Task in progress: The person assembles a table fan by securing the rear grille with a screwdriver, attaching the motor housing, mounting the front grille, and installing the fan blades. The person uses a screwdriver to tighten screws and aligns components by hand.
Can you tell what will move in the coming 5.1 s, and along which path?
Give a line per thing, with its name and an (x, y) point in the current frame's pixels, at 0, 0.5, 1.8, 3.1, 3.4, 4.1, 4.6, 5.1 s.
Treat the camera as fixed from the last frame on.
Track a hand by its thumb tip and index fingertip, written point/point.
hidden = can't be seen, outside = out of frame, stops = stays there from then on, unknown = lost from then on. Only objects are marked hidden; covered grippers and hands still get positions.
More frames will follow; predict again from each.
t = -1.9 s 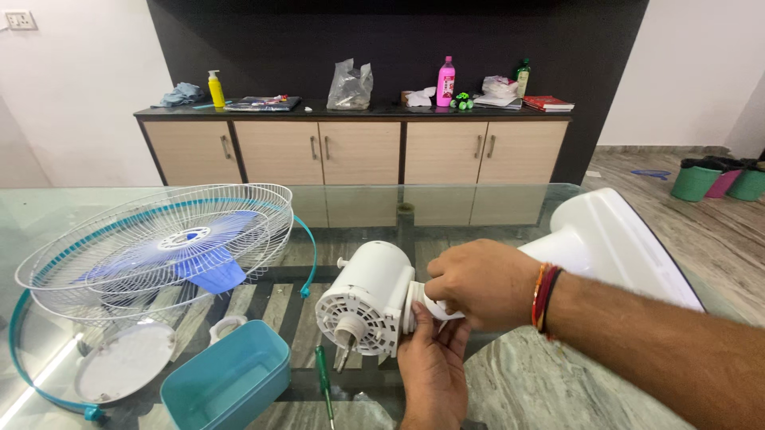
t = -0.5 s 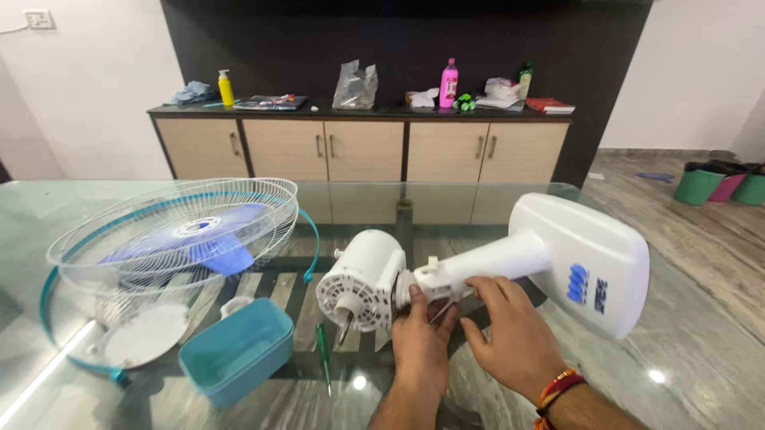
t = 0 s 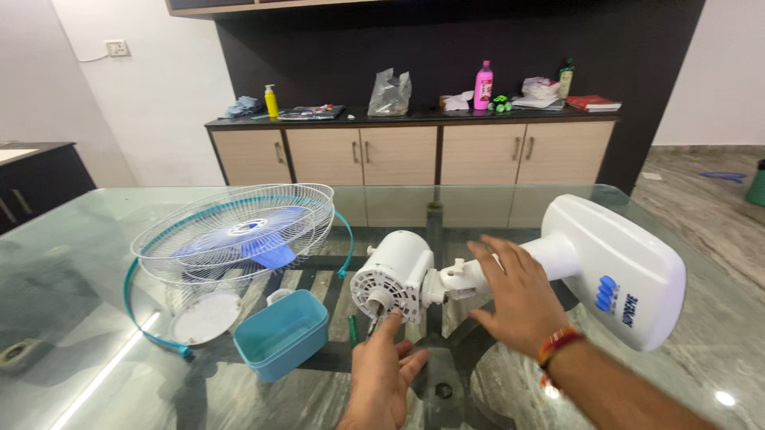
white table fan body (motor and stand): (502, 270) (521, 274) (487, 264) (517, 274) (530, 282) stops
white wire rear grille: (241, 227) (241, 227) (241, 227) (241, 227) (241, 227) (241, 227) (248, 238) (179, 151)
left hand: (397, 311)/(396, 332) (379, 291)/(385, 308) (388, 126)/(416, 129) (489, 190)/(473, 161) (421, 223)/(417, 196) (182, 301)/(180, 313) (214, 268)/(219, 263) (169, 252)/(172, 250)
right hand: (476, 313)/(476, 246) (449, 311)/(452, 284) (443, 215)/(451, 193) (622, 105)/(641, 74) (616, 148)/(603, 149) (402, 267)/(388, 281) (402, 277)/(399, 285) (393, 279)/(392, 269)

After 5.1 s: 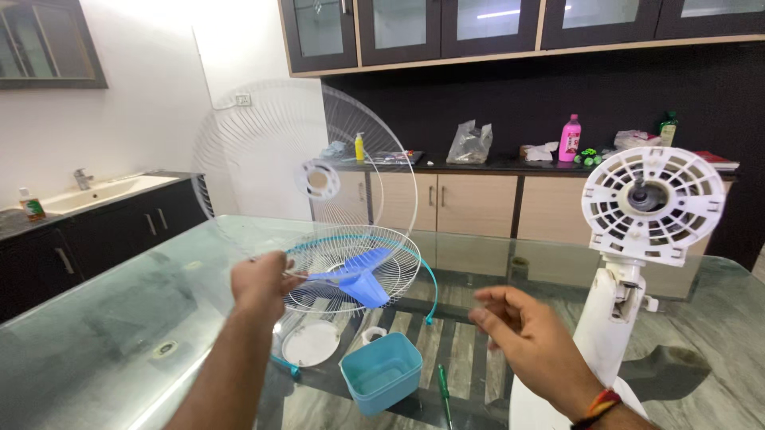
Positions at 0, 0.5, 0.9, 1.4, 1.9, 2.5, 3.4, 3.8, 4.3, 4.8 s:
white wire rear grille: (313, 182) (247, 117) (548, 107) (682, 213) (661, 198) (664, 193) (643, 213) stops
white plastic lock nut: (373, 336) (373, 336) (373, 336) (373, 336) (373, 336) (373, 336) (373, 336) (384, 346) (353, 339) (486, 240)
left hand: (284, 259)/(284, 258) (203, 285)/(222, 251) (373, 309)/(397, 264) (487, 311)/(508, 308) (489, 278)/(502, 277) (455, 271)/(452, 273) (305, 374)/(298, 352) (318, 374)/(303, 351) (314, 380)/(301, 354) (306, 344)/(298, 324)
right hand: (478, 307)/(475, 298) (507, 198)/(593, 130) outside outside outside outside (418, 344)/(408, 333) (379, 339)/(390, 332) (360, 346)/(355, 332) (481, 263)/(472, 214)

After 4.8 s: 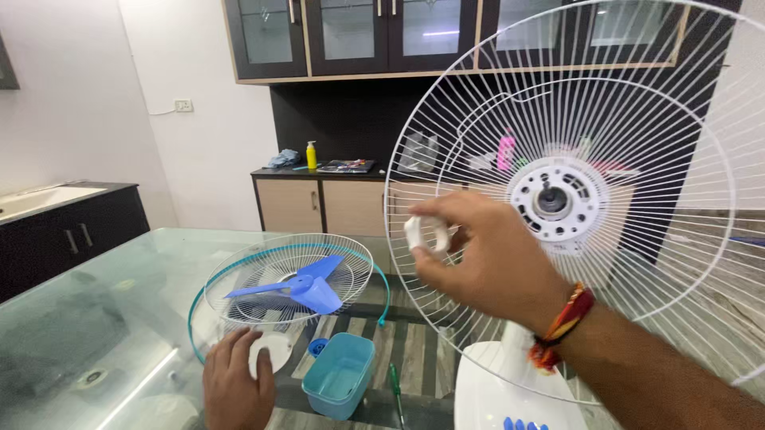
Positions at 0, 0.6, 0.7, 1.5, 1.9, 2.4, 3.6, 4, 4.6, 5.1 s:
white plastic lock nut: (427, 234) (542, 208) (547, 210) (572, 204) (574, 201) (576, 209) (577, 202) stops
left hand: (264, 352)/(256, 333) (512, 217)/(508, 193) (526, 222)/(524, 197) (540, 216)/(554, 181) (550, 215)/(558, 177) (550, 191)/(554, 172) (511, 220)/(518, 177) (511, 219)/(520, 176) (527, 226)/(535, 181) (560, 223)/(560, 152)
right hand: (423, 254)/(415, 213) (526, 242)/(524, 193) (530, 243)/(529, 188) (565, 236)/(564, 176) (554, 229)/(572, 176) (586, 247)/(601, 215) (639, 249)/(614, 208) (626, 256)/(604, 210) (625, 244)/(601, 174) (594, 232)/(614, 171)

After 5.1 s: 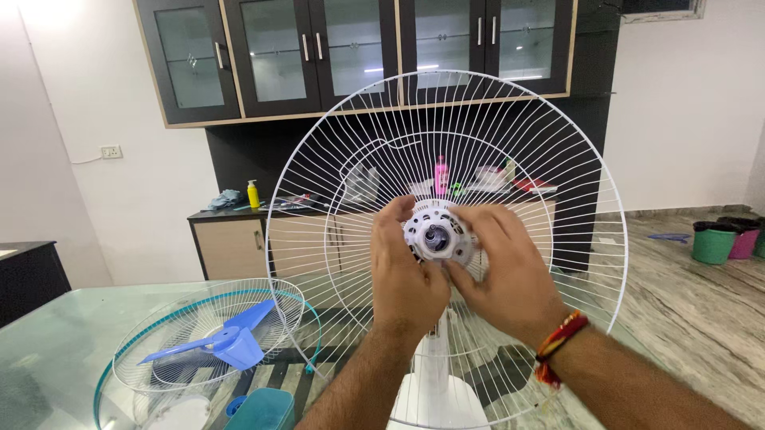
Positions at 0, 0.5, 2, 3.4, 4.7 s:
white plastic lock nut: (438, 238) (424, 229) (411, 239) (459, 212) hidden
blue three-blade fan propeller: (224, 338) (224, 338) (224, 338) (230, 317) outside
left hand: (424, 259)/(411, 199) (397, 270)/(392, 216) (342, 280)/(343, 250) (275, 336)/(264, 338) outside
right hand: (447, 266)/(454, 213) (414, 237)/(440, 223) (384, 257)/(398, 222) (521, 285)/(535, 233) (272, 296)/(291, 210)

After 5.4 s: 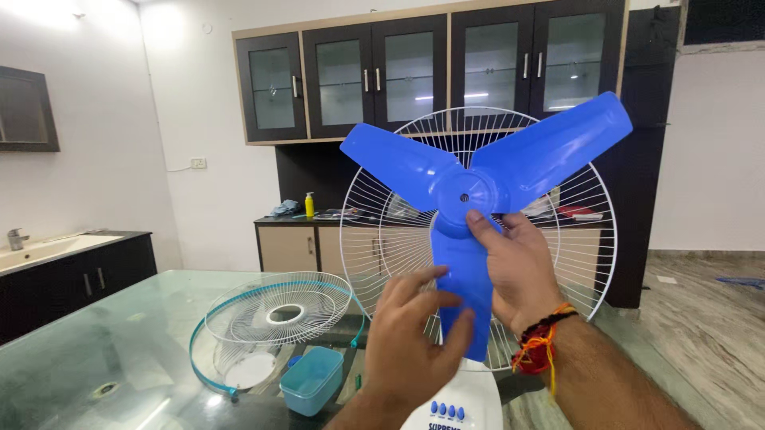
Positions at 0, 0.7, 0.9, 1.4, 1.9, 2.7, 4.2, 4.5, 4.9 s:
left hand: (466, 315)/(455, 303) (462, 212)/(459, 209) (461, 209)/(456, 206) (461, 206)/(458, 203) (460, 205)/(458, 204) (456, 189)/(452, 179) (458, 198)/(452, 182) (455, 195)/(454, 183) (453, 205)/(454, 180)
right hand: (473, 212)/(470, 201) (475, 212)/(473, 203) (476, 208)/(476, 201) (477, 206)/(483, 194) (474, 208)/(481, 199) (491, 201)/(500, 175) (484, 208)/(495, 189) (486, 206)/(490, 199) (496, 218)/(494, 209)

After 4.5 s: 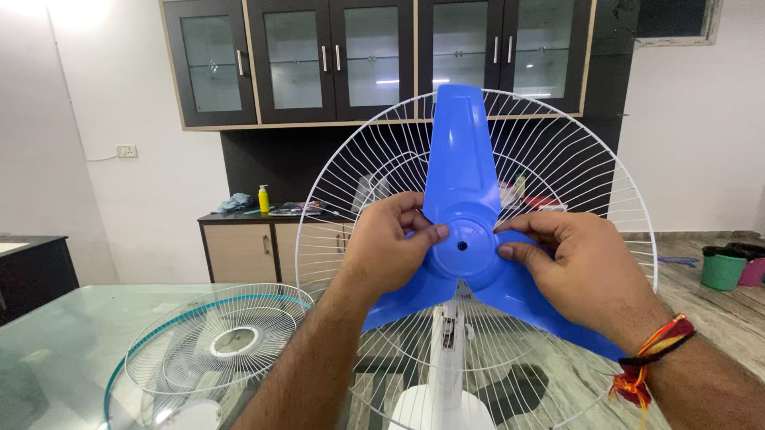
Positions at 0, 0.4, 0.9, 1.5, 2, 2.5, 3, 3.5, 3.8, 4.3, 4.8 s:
blue three-blade fan propeller: (461, 246) (464, 253) (357, 329) (367, 287) (455, 259) (454, 247) (454, 245) (476, 254) (457, 251) (451, 247) (448, 246)
left hand: (447, 231)/(444, 209) (448, 254)/(448, 212) (322, 353)/(311, 328) (348, 308)/(345, 245) (458, 224)/(443, 210) (453, 212)/(441, 188) (449, 217)/(436, 221) (414, 247)/(405, 253) (425, 249)/(425, 242) (435, 252)/(438, 249) (434, 246)/(418, 259)
right hand: (494, 249)/(497, 234) (511, 270)/(504, 250) (434, 378)/(427, 329) (422, 347)/(398, 321) (494, 296)/(471, 278) (495, 288)/(479, 262) (492, 289)/(488, 248) (501, 310)/(505, 271) (485, 308)/(488, 265) (472, 293)/(483, 259) (456, 295)/(453, 326)

